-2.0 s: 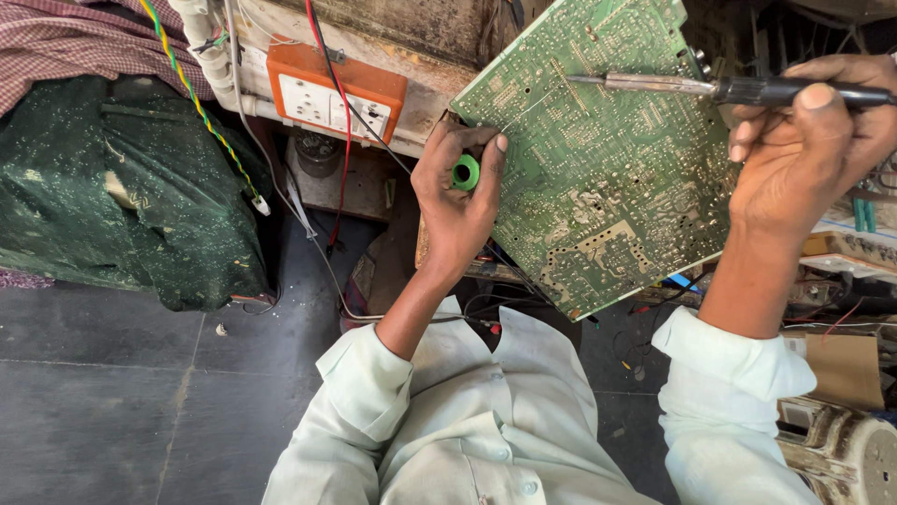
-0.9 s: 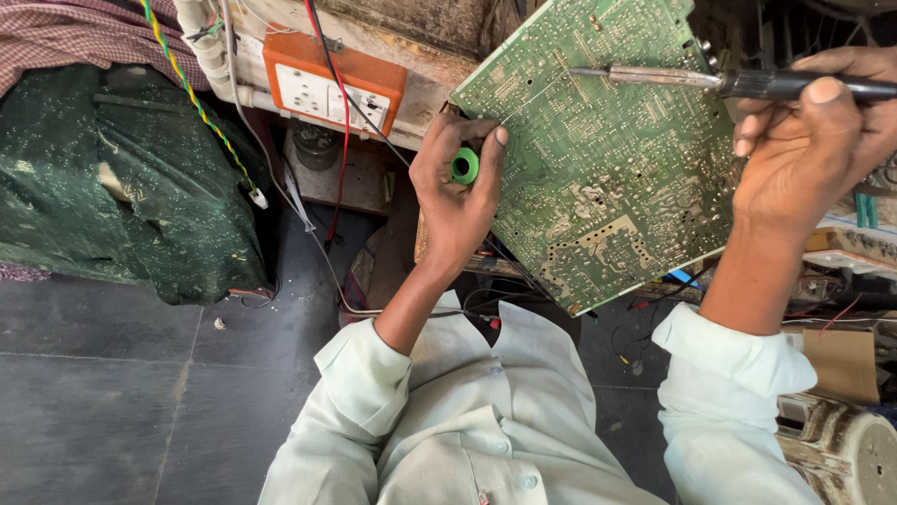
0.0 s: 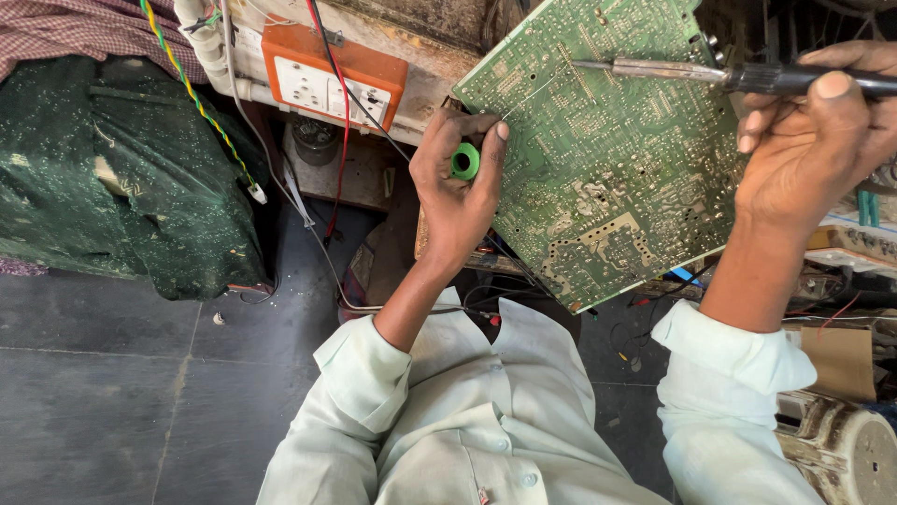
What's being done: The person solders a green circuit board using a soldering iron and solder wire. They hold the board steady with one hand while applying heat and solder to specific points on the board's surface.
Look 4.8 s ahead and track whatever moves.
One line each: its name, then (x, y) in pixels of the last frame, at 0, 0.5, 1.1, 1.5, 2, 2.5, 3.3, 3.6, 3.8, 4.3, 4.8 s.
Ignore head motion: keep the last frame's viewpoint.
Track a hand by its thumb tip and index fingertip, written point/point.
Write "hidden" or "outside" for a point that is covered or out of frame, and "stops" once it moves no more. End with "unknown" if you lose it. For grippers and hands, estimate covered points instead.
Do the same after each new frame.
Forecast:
soldering iron with black handle: (733, 77) (735, 76) (741, 110) (637, 185) (623, 188) (620, 191) (622, 193) (691, 150) (691, 141) stops
right hand: (827, 84)/(808, 88) (828, 82)/(809, 89) (815, 144)/(815, 121) (652, 237)/(687, 216) (632, 237)/(659, 220) (626, 235)/(653, 220) (640, 243)/(673, 224) (751, 185)/(748, 177) (755, 172)/(749, 167) stops

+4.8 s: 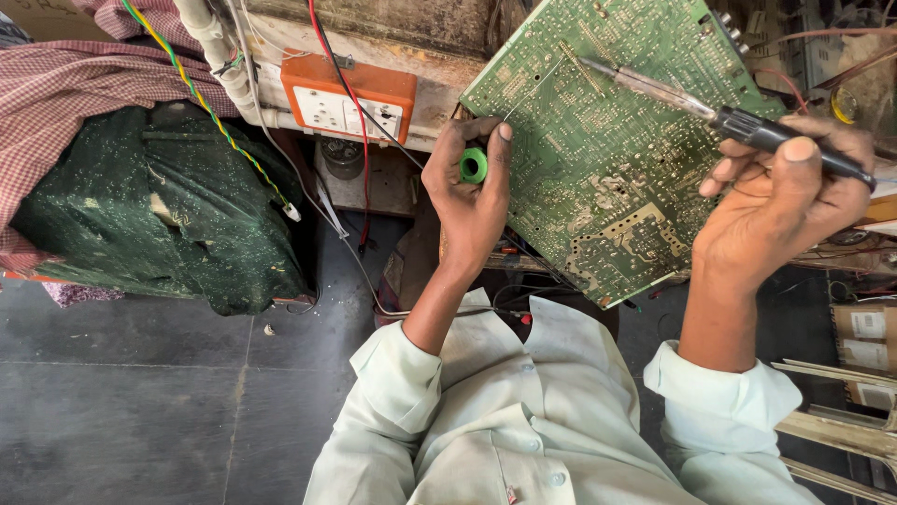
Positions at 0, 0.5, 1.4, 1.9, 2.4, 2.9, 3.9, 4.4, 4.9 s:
soldering iron with black handle: (720, 119) (724, 118) (740, 88) (740, 89) (741, 90) (741, 89) (753, 55) (754, 46) (753, 45)
right hand: (793, 147)/(785, 142) (796, 145)/(787, 142) (838, 120)/(819, 107) (834, 119)/(817, 111) (837, 125)/(820, 110) (837, 126)/(818, 112) (866, 89)/(829, 82) (867, 78)/(829, 75) (859, 74)/(823, 72)

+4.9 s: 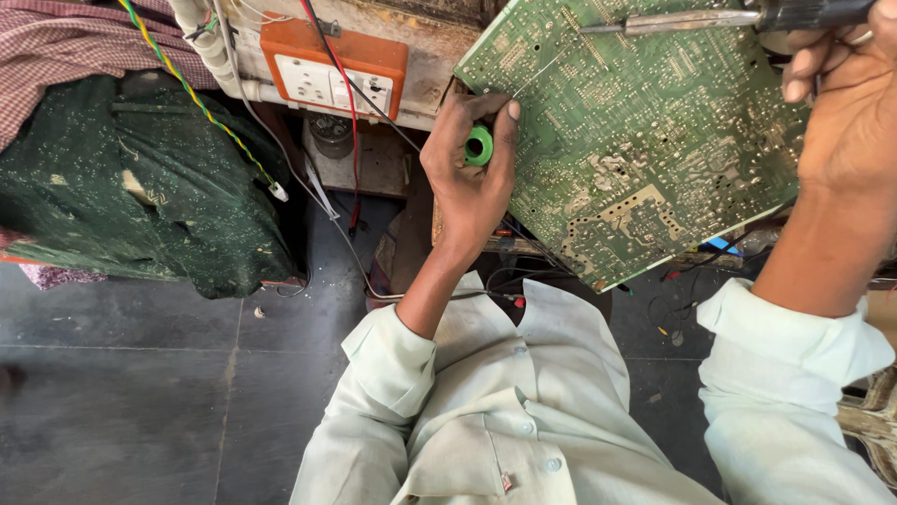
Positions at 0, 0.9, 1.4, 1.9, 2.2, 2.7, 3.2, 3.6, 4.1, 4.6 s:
soldering iron with black handle: (762, 17) (768, 19) (768, 21) (769, 22) (770, 21) (769, 20) (761, 25) (760, 76) outside outside
green spool of solder wire: (476, 144) (477, 145) (477, 146) (477, 147) (478, 145) (476, 145) (475, 145) (470, 147) (459, 147) (456, 146)
left hand: (511, 106)/(504, 103) (511, 106)/(505, 101) (511, 106)/(504, 103) (512, 106)/(506, 102) (512, 106)/(504, 103) (510, 106)/(505, 103) (509, 105)/(502, 102) (503, 105)/(493, 104) (490, 103)/(481, 107) (487, 104)/(477, 106)
right hand: (871, 49)/(834, 47) (860, 59)/(827, 60) (854, 60)/(825, 63) (850, 61)/(822, 65) (852, 59)/(825, 64) (852, 56)/(827, 62) (857, 53)/(833, 61) (869, 96)/(840, 99) outside outside

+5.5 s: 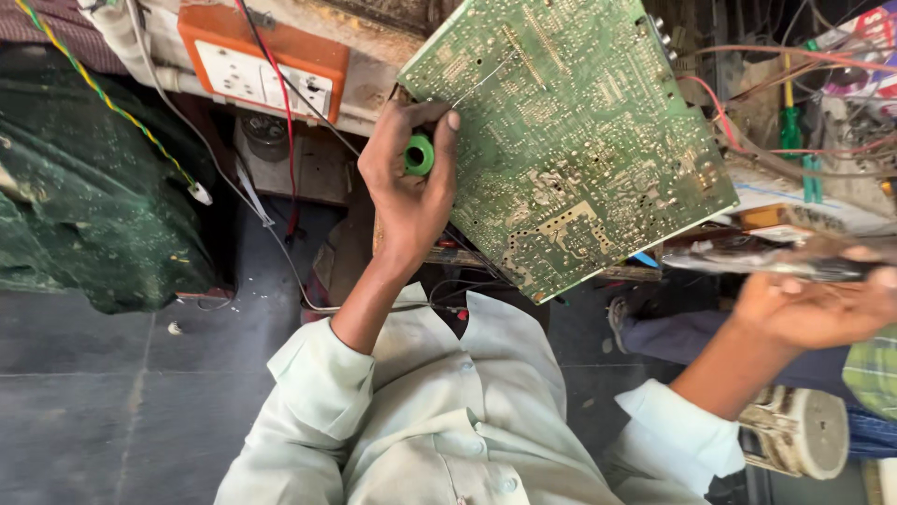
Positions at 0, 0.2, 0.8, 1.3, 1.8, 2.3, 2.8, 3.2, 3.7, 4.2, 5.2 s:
soldering iron with black handle: (785, 265) (705, 175) (693, 93) (696, 87) stops
right hand: (888, 283)/(845, 259) (796, 206)/(785, 188) (777, 106)/(754, 101) (785, 97)/(759, 101) (785, 95)/(755, 100) stops

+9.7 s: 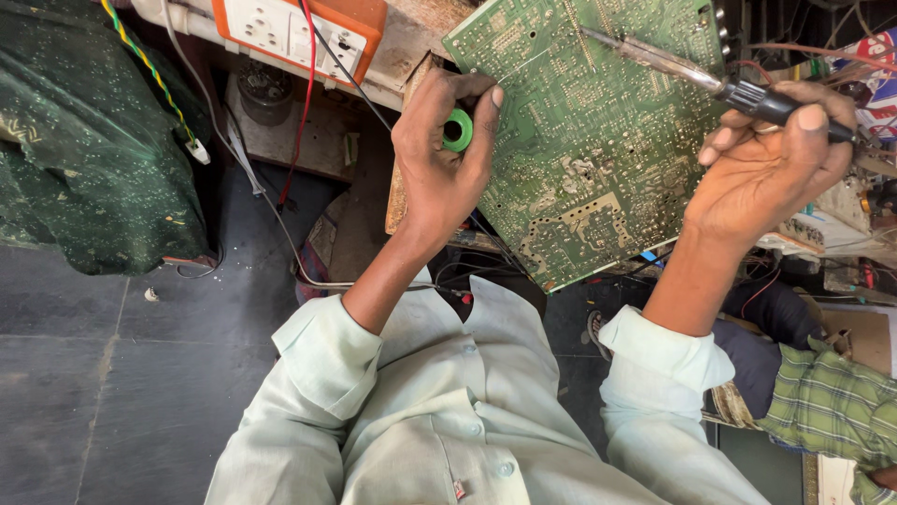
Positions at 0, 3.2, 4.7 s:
right hand: (815, 114)/(783, 109) (779, 110)/(756, 115) (796, 117)/(769, 110)

